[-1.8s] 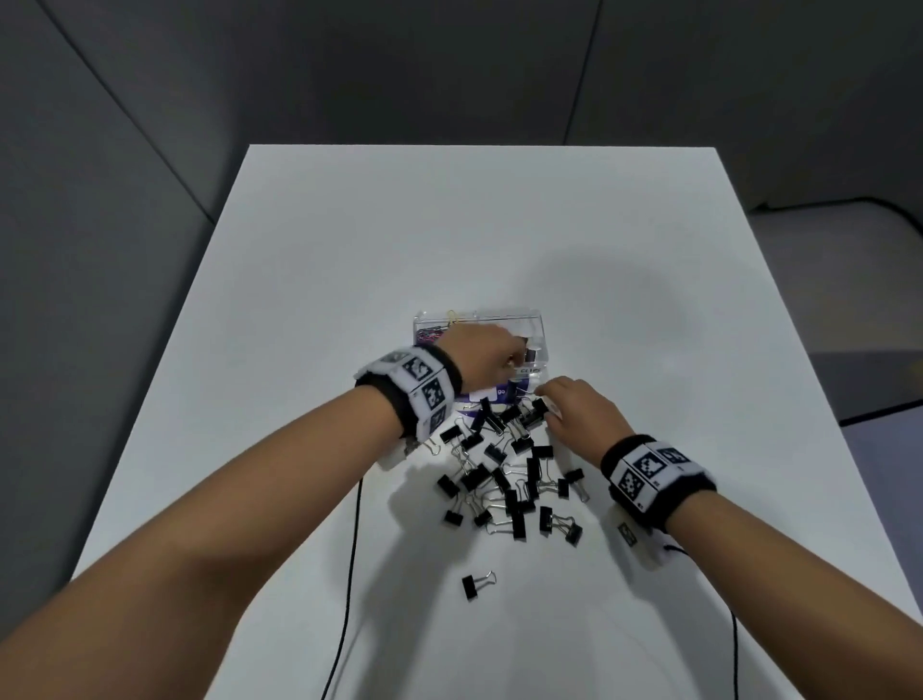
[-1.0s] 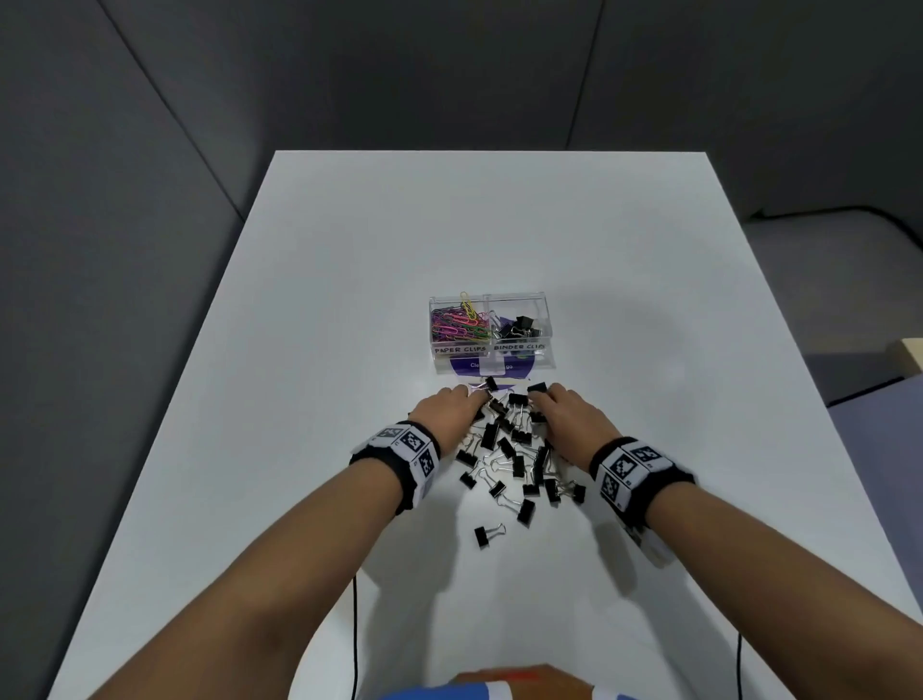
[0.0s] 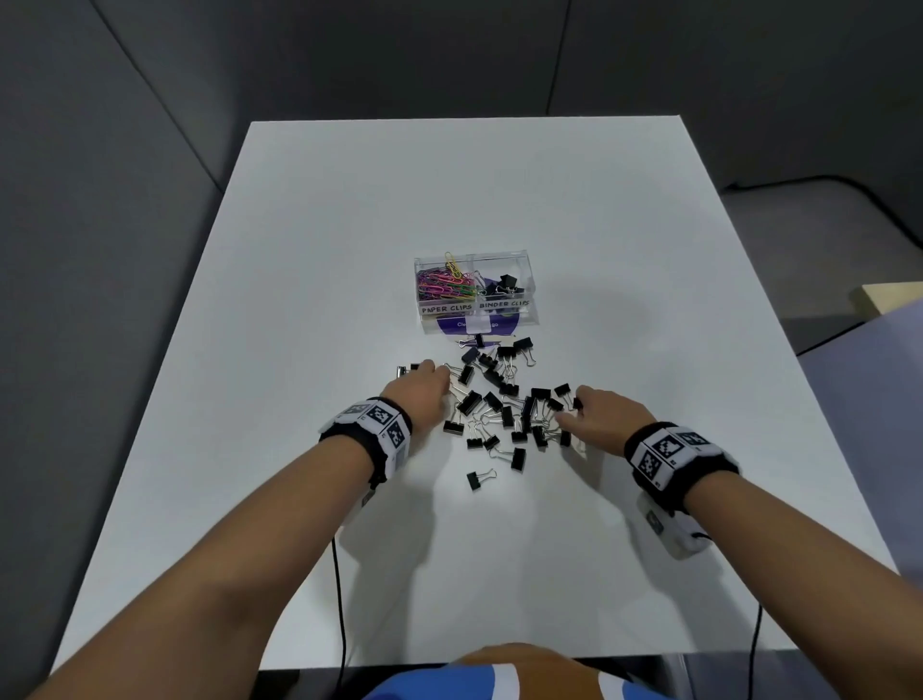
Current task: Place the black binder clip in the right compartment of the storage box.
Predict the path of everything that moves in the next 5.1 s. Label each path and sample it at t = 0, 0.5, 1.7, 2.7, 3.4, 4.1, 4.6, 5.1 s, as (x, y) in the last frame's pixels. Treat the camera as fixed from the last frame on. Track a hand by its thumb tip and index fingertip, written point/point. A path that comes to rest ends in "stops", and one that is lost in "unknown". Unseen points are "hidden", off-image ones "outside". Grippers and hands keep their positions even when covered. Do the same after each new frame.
black binder clip: (577, 403) (585, 387) (515, 260) hidden hidden hidden hidden hidden
left hand: (443, 392)/(440, 384) (407, 377)/(405, 359) (446, 253)/(456, 251) (472, 358)/(493, 336) (469, 359)/(479, 347) (465, 350)/(469, 349) (433, 345)/(424, 342) (434, 369)/(425, 372)
right hand: (559, 410)/(582, 413) (576, 389)/(579, 376) (510, 270)/(508, 254) (525, 358)/(515, 343) (532, 336)/(530, 346) (521, 351)/(522, 354) (490, 345)/(519, 354) (520, 360)/(526, 357)

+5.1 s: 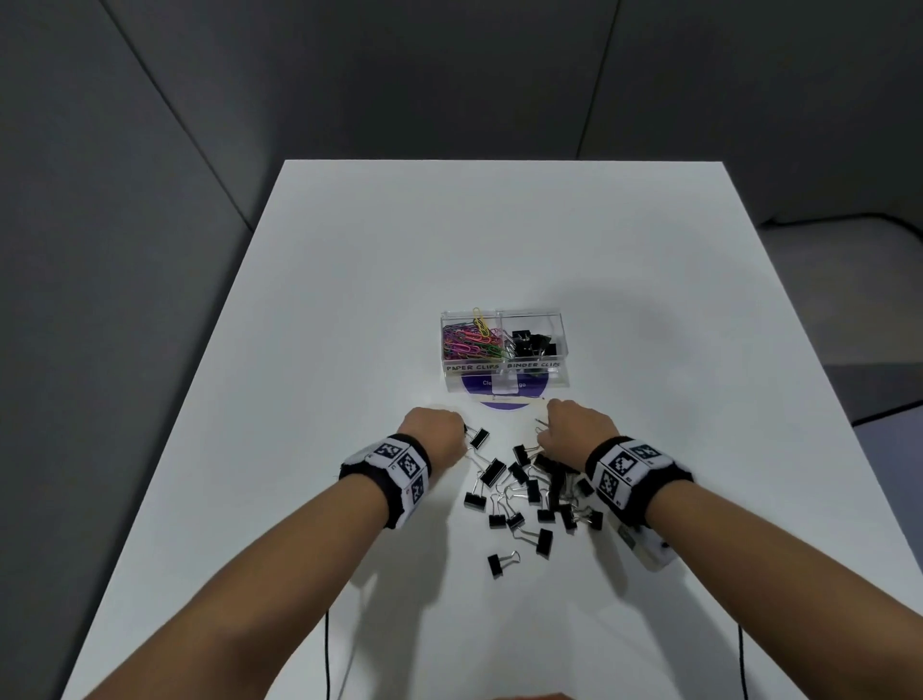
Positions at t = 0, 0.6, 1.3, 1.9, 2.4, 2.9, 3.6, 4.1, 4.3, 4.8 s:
black binder clip: (475, 501) (475, 501) (475, 501) (475, 501) (475, 501) (475, 501) (475, 501) (484, 502) (482, 500) (475, 466)
black binder clip: (493, 472) (493, 472) (493, 472) (493, 472) (493, 472) (484, 469) (471, 453) hidden hidden hidden
black binder clip: (479, 437) (479, 437) (479, 437) (483, 456) hidden hidden hidden hidden hidden hidden
left hand: (456, 433)/(447, 434) (483, 332)/(483, 334) (538, 340)/(544, 333) (470, 443)/(479, 432) (459, 464)/(454, 459) (501, 482)/(486, 456) (483, 455)/(480, 456) (495, 520)/(490, 481) (489, 514)/(484, 491) (486, 465)/(479, 453)
right hand: (548, 428)/(554, 423) (532, 325)/(521, 310) (588, 434)/(581, 424) (580, 514)/(587, 492) (588, 496)/(600, 503) (566, 490)/(578, 479) (594, 485)/(577, 477) (562, 517)/(557, 482) (566, 515)/(567, 493) (570, 499)/(571, 470)

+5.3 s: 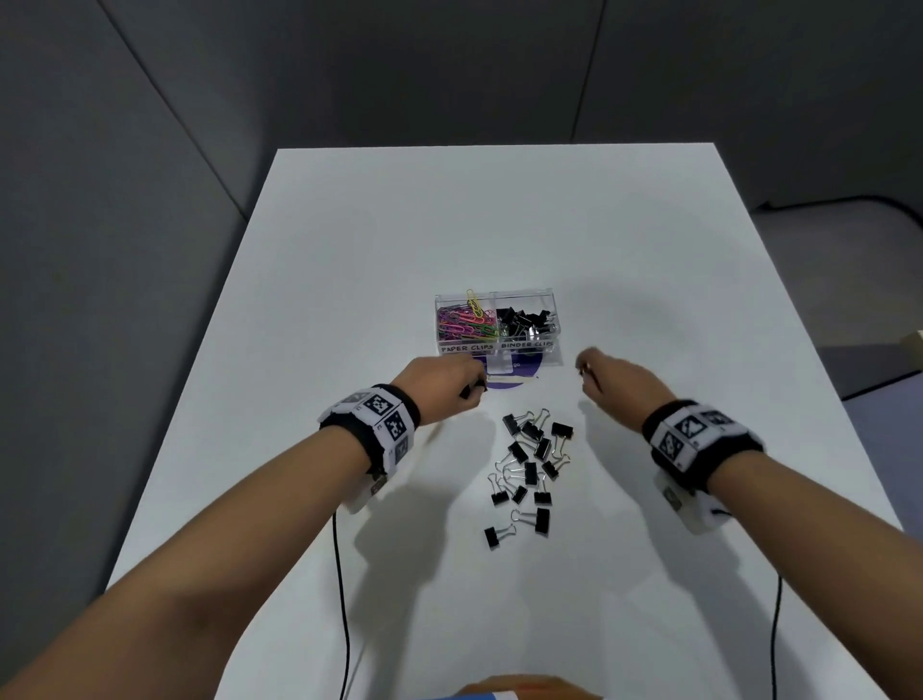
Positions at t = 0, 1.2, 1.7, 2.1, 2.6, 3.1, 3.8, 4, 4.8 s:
black binder clip: (499, 497) (499, 497) (499, 497) (499, 497) (499, 497) (499, 497) (499, 497) (499, 497) (496, 476)
black binder clip: (518, 452) (518, 452) (518, 452) (518, 452) (518, 452) (518, 452) (497, 445) hidden hidden
black binder clip: (561, 432) (561, 424) (570, 436) (577, 446) hidden hidden hidden hidden hidden
left hand: (482, 376)/(481, 376) (540, 321)/(555, 299) (513, 438)/(526, 419) (499, 429)/(514, 389) (480, 421)/(471, 424) (467, 429)/(476, 424) (492, 439)/(484, 431) (499, 440)/(495, 429) (504, 472)/(496, 460)
right hand: (585, 371)/(581, 367) (563, 424)/(541, 404) (563, 450)/(547, 437) (567, 450)/(571, 440) (579, 455)/(575, 448) (577, 443)/(568, 435) (554, 449)/(558, 447) (572, 453)/(553, 434) (560, 480)/(565, 463)

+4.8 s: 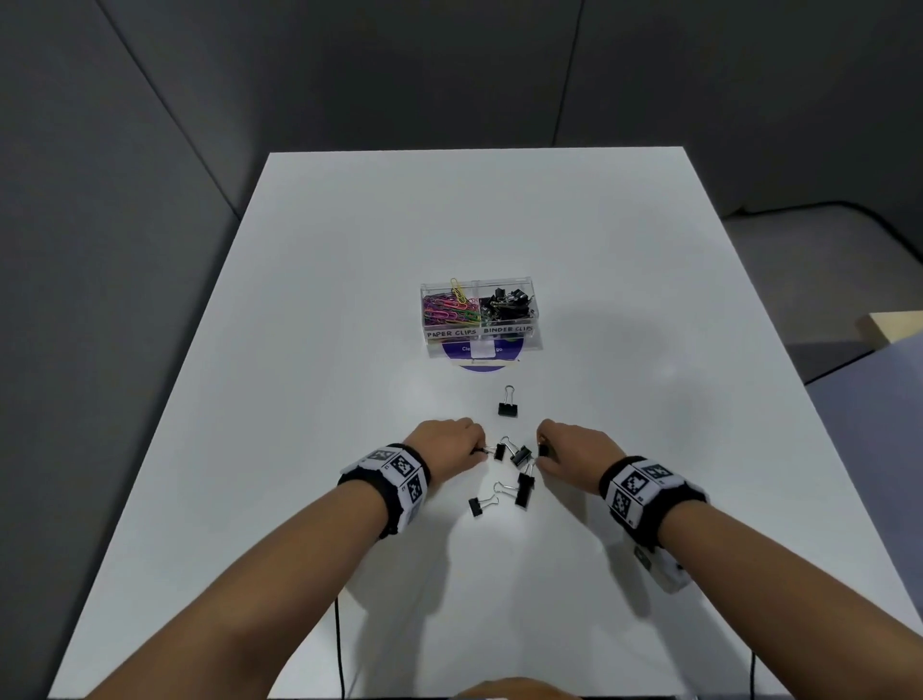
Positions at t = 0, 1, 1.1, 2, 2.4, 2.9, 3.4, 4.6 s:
black binder clip: (521, 456) (521, 456) (521, 456) (521, 456) (521, 456) (521, 456) (502, 444) (519, 443)
black binder clip: (508, 408) (508, 408) (508, 408) (541, 427) (559, 435) hidden hidden hidden
left hand: (487, 446)/(479, 437) (483, 275)/(478, 269) (494, 276)/(493, 268) (492, 460)/(507, 438) (486, 440)/(497, 424) (485, 494)/(469, 479) (476, 479)/(467, 470) (496, 441)/(489, 426)
right hand: (539, 452)/(544, 438) (504, 297)/(497, 277) (518, 295)/(514, 288) (541, 437)/(536, 417) (560, 440)/(564, 431) (518, 511)/(522, 477) (503, 486)/(500, 457) (512, 446)/(527, 439)

